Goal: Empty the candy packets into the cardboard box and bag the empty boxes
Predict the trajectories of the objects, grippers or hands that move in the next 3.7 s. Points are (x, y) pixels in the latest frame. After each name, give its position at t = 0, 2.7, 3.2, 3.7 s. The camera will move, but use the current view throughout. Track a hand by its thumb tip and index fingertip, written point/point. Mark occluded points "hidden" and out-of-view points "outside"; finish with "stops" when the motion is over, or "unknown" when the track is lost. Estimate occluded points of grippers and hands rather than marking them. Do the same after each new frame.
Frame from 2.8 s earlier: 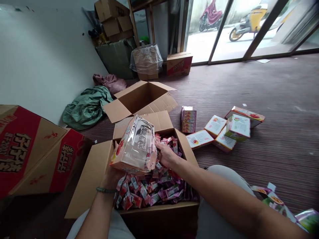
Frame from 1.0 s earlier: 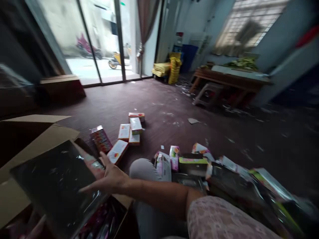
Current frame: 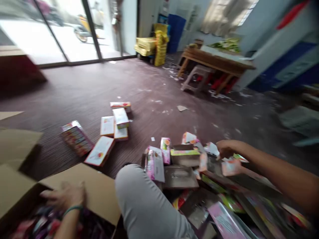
orange strawberry candy box: (100, 151) outside outside outside
right hand: (195, 145)/(203, 144) outside outside outside

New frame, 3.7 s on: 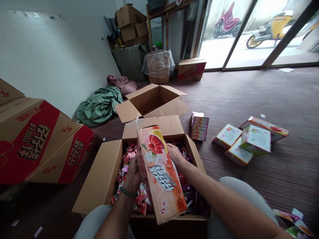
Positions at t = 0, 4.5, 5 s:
left hand: (144, 150)/(151, 148) (199, 152)/(196, 147) unknown

